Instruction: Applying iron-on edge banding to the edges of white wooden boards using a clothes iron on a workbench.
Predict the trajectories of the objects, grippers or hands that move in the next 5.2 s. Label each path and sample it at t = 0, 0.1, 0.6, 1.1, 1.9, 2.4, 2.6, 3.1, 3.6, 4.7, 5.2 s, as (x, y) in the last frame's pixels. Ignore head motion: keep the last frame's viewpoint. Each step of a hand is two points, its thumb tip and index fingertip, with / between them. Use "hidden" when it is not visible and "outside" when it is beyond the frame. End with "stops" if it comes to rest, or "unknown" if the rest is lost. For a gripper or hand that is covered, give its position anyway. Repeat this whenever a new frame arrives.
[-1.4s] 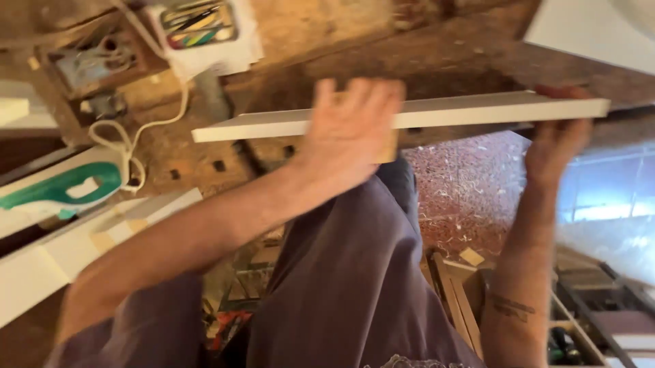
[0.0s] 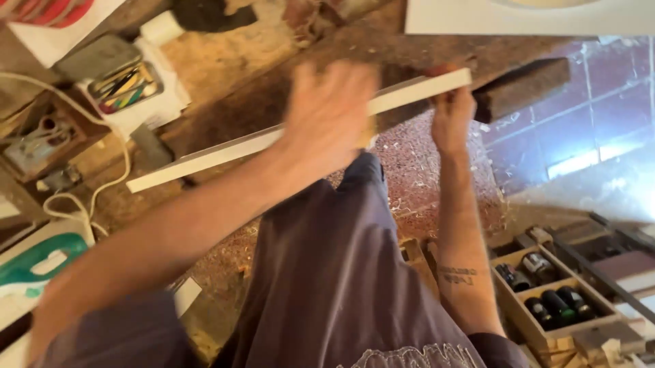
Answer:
long white wooden board: (302, 130) (308, 125) (316, 118) (291, 134) (323, 124) (312, 128) (309, 135) (302, 136) (310, 135) (300, 155) outside
small tan wooden block: (348, 121) (286, 141) (114, 199) (319, 137) (237, 164) (108, 210) (155, 199) (469, 100) (226, 175) (129, 227) (129, 227)
left hand: (354, 119)/(362, 74) (287, 135)/(291, 116) (141, 224)/(88, 171) (324, 140)/(326, 104) (217, 145)/(219, 139) (137, 227)/(82, 180) (185, 218)/(140, 164) (482, 125)/(499, 38) (223, 173)/(221, 155) (198, 260)/(192, 245) outside
right hand: (440, 84)/(436, 72) (442, 83)/(438, 72) (432, 79)/(443, 73) (437, 83)/(438, 72) (418, 82)/(417, 86) (422, 92)/(438, 88) (435, 94)/(444, 82) (430, 109)/(439, 93) (426, 94)/(425, 91) (411, 63)/(422, 65) outside

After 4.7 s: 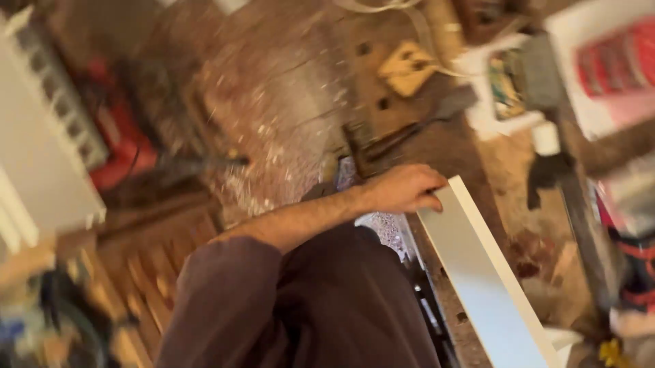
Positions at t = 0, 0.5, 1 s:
long white wooden board: (491, 281) (254, 215) (11, 138)
left hand: (445, 211)/(443, 193) (161, 245)/(158, 246) (67, 255)/(64, 255)
right hand: (519, 338)/(519, 347) (365, 138)/(370, 113) outside

